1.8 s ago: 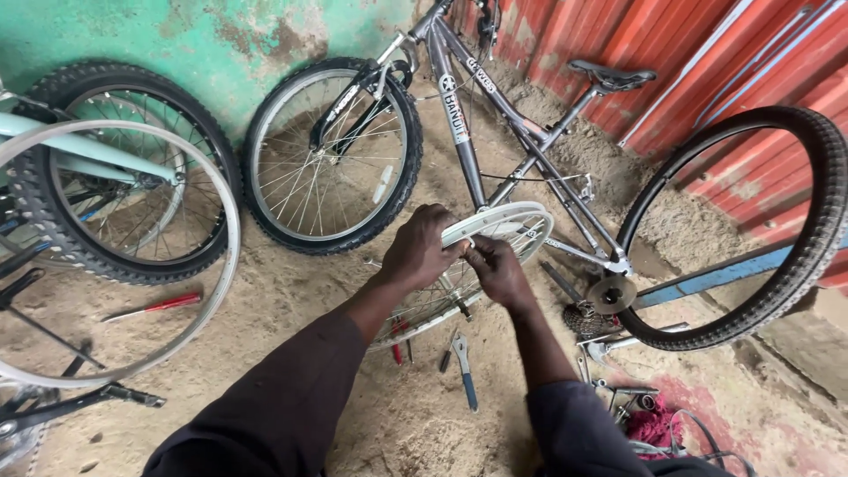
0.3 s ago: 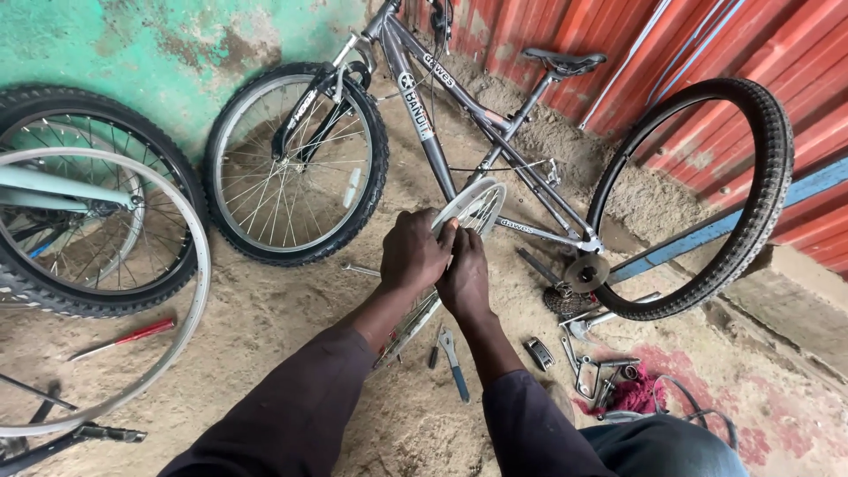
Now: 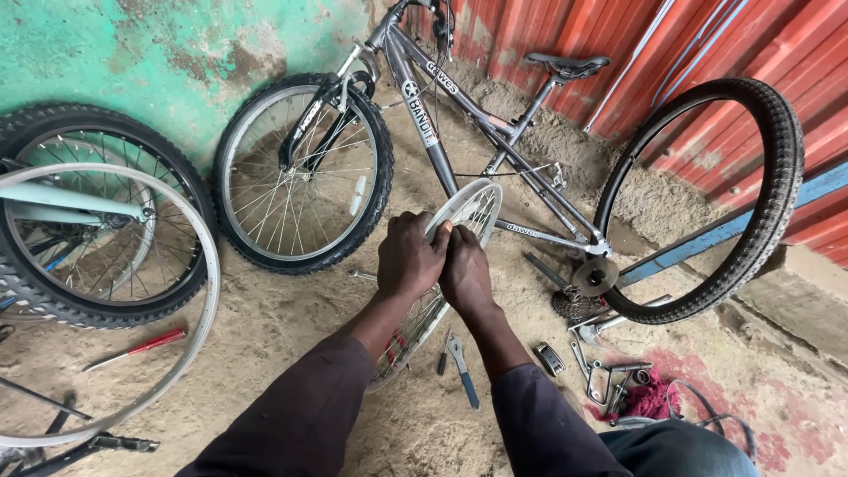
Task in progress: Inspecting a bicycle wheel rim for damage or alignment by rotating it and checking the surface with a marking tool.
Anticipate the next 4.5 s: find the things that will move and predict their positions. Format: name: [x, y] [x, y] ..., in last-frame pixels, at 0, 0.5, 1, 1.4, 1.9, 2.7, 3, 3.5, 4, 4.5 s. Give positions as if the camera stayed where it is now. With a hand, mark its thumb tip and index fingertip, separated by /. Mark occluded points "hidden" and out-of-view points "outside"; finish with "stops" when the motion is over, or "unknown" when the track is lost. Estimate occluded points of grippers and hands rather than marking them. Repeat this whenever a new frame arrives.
silver spoked bicycle wheel without tire: [437, 276] [425, 273] [422, 261] [427, 257] [430, 258] [425, 257] [428, 254] [434, 254] stops
small round metal spoke key: hidden [432, 230] [410, 217] [412, 211] [413, 214] [413, 212] [414, 211] [416, 218] [421, 217] hidden
left hand: [445, 224]/[430, 224] [415, 213]/[418, 211] [389, 197]/[387, 203] [399, 193]/[398, 202] [403, 196]/[402, 201] [397, 197]/[399, 201] [404, 195]/[404, 199] [409, 209]/[398, 204] [416, 201]/[408, 197] [430, 210]/[423, 199]
right hand: [440, 247]/[442, 247] [423, 229]/[438, 220] [405, 229]/[409, 218] [394, 219]/[412, 203] [396, 226]/[413, 206] [405, 222]/[414, 202] [407, 221]/[414, 201] [405, 227]/[415, 206] [417, 223]/[418, 206] [435, 211]/[419, 238]

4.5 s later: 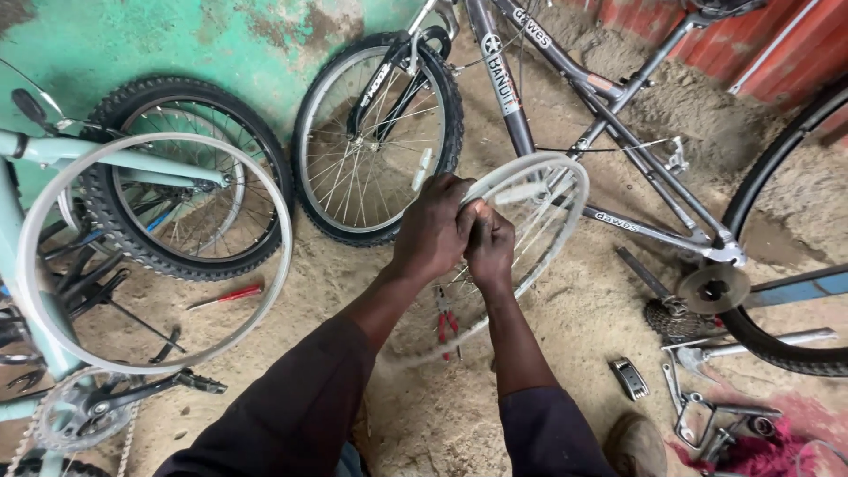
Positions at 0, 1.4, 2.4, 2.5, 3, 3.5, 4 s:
silver spoked bicycle wheel without tire: [480, 262] [449, 265] [440, 252] [441, 253] [445, 254] [446, 256] [452, 252]
small round metal spoke key: hidden [468, 204] [419, 194] [420, 194] [423, 195] [434, 196] [486, 211]
left hand: [477, 202]/[471, 188] [418, 187]/[421, 199] [405, 179]/[407, 190] [405, 176]/[408, 190] [409, 175]/[410, 187] [411, 179]/[410, 183] [414, 177]/[426, 179]
right hand: [486, 202]/[464, 233] [467, 204]/[467, 207] [415, 202]/[422, 178] [417, 202]/[424, 177] [419, 202]/[419, 185] [429, 206]/[433, 194] [506, 196]/[491, 195]

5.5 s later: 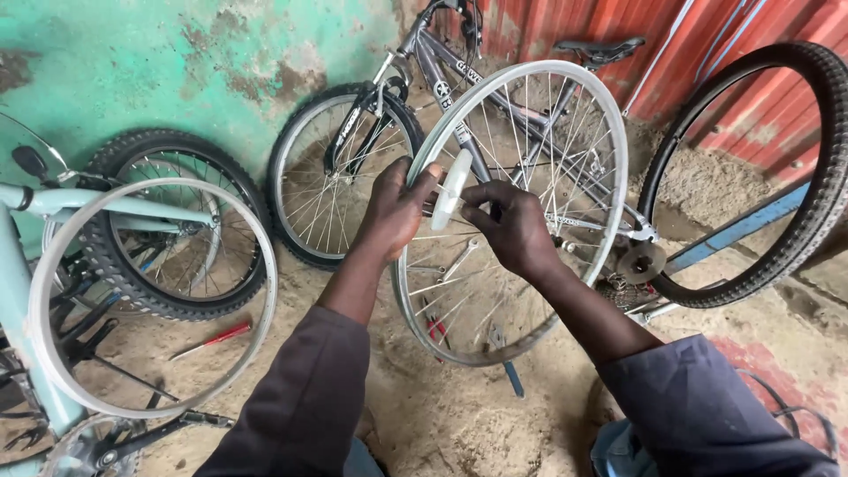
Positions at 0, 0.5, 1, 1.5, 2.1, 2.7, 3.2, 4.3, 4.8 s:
silver spoked bicycle wheel without tire: [514, 215] [553, 193] [546, 169] [548, 151] [576, 159] [522, 186] [482, 251] [497, 278] [475, 285]
left hand: [433, 173]/[426, 183] [438, 155]/[438, 167] [451, 152]/[458, 160] [461, 142]/[466, 148] [456, 151]/[468, 151] [488, 154]/[488, 163] [481, 192]/[465, 221] [503, 232]/[495, 257] [459, 185]/[464, 224]
right hand: [464, 211]/[459, 199] [480, 198]/[477, 189] [484, 181]/[481, 171] [486, 171]/[484, 160] [488, 178]/[498, 170] [498, 180]/[497, 179] [500, 204]/[500, 201] [492, 213]/[513, 216] [487, 238]/[478, 232]

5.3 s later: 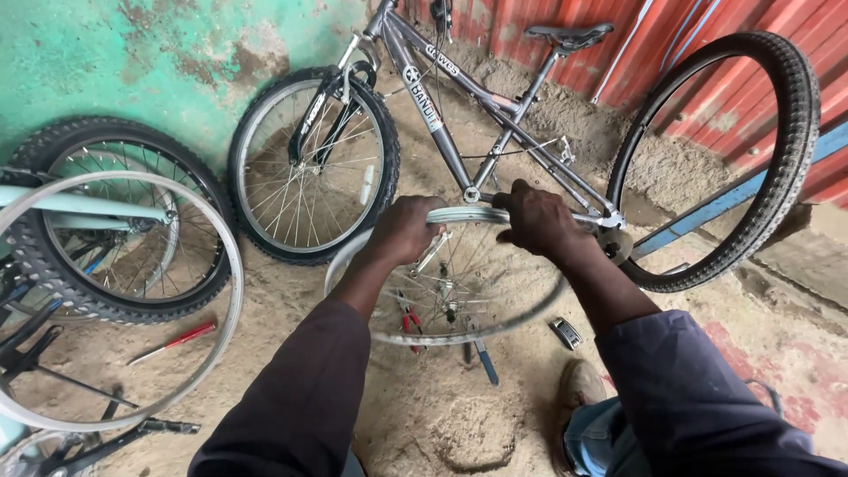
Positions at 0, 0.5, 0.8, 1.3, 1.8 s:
silver spoked bicycle wheel without tire: [448, 276] [476, 266] [451, 271] [431, 262] [431, 262]
left hand: [437, 230]/[443, 220] [453, 197]/[471, 244] [434, 197]/[438, 216] [413, 185]/[424, 208] [413, 177]/[417, 201]
right hand: [499, 240]/[499, 209] [452, 198]/[473, 211] [443, 180]/[445, 204] [428, 185]/[435, 155] [450, 165]/[453, 171]

